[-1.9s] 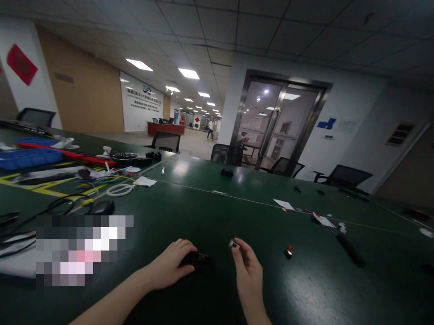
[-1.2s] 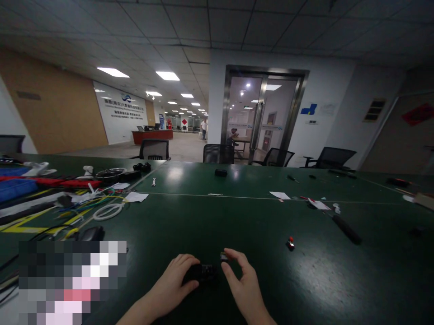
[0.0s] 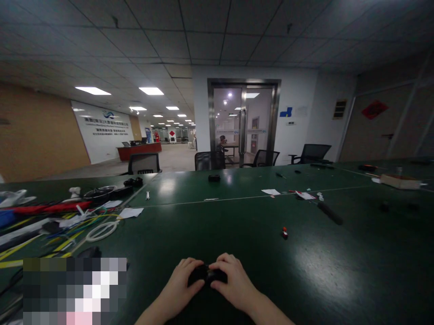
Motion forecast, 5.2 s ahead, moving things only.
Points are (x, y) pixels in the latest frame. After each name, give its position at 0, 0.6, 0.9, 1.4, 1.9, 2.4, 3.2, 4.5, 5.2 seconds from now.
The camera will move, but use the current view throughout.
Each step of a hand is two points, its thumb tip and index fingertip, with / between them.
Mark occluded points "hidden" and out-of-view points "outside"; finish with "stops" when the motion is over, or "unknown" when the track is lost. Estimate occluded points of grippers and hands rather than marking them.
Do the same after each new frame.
small gray toy piece: (210, 272) (208, 272) (206, 272) (206, 273) (207, 273) (206, 274) (204, 276) (233, 242) (230, 246)
left hand: (200, 282)/(206, 267) (198, 287)/(204, 264) (198, 282)/(204, 267) (197, 286)/(204, 268) (197, 280)/(203, 271) (198, 284)/(203, 273) (197, 285)/(201, 274) (199, 283)/(202, 271) (199, 283)/(203, 268)
right hand: (214, 287)/(207, 269) (214, 287)/(207, 264) (215, 283)/(208, 264) (214, 282)/(208, 267) (213, 283)/(208, 268) (210, 283)/(207, 270) (207, 282)/(205, 275) (234, 246)/(233, 237) (231, 250)/(230, 239)

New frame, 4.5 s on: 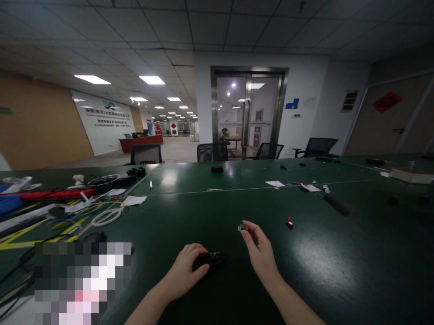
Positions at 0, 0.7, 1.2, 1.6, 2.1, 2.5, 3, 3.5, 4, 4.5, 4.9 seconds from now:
small gray toy piece: (241, 227) (239, 232) (218, 254) (214, 259) (213, 253) (215, 251) stops
left hand: (207, 266)/(210, 255) (207, 266)/(211, 252) (207, 267)/(210, 253) (206, 268)/(210, 253) (206, 263)/(209, 251) (209, 257)/(212, 244) (210, 260)/(213, 246) (210, 256)/(214, 248) (210, 256)/(213, 241) (209, 260)/(211, 247) (211, 262)/(213, 244)
right hand: (243, 231)/(242, 223) (240, 235)/(238, 224) (221, 260)/(216, 249) (219, 266)/(214, 259) (221, 266)/(217, 245) (222, 259)/(217, 248) (224, 258)/(218, 253) (222, 258)/(219, 242) (223, 256)/(219, 243) (219, 262)/(216, 248) (220, 261)/(217, 251)

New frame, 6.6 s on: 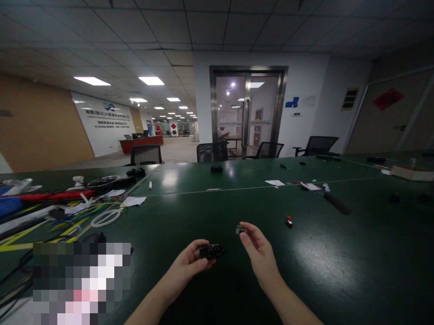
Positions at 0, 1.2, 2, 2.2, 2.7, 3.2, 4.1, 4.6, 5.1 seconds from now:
small gray toy piece: (241, 229) (230, 241) (216, 256) (215, 254) (212, 250) (212, 243) (214, 248) stops
left hand: (208, 262)/(209, 245) (210, 264)/(211, 245) (211, 266)/(212, 247) (211, 265)/(213, 248) (207, 257)/(208, 242) (207, 252)/(208, 238) (210, 257)/(209, 242) (208, 263)/(209, 245) (208, 264)/(208, 245)
right hand: (241, 234)/(239, 224) (231, 245)/(229, 235) (220, 265)/(215, 254) (221, 268)/(216, 252) (233, 261)/(223, 237) (235, 255)/(222, 241) (222, 247)/(217, 242) (216, 259)/(212, 252) (218, 256)/(214, 248)

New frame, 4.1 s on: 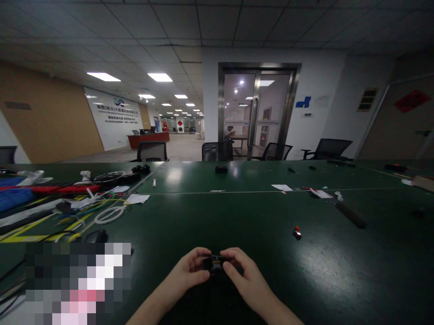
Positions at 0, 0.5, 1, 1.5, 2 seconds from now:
small gray toy piece: (216, 263) (215, 268) (218, 266) (233, 249) (239, 243)
left hand: (211, 274)/(211, 254) (209, 282)/(210, 259) stops
right hand: (225, 263)/(219, 256) (217, 277)/(214, 267) (220, 272)/(216, 262) (233, 254)/(232, 244) (238, 248)/(238, 237)

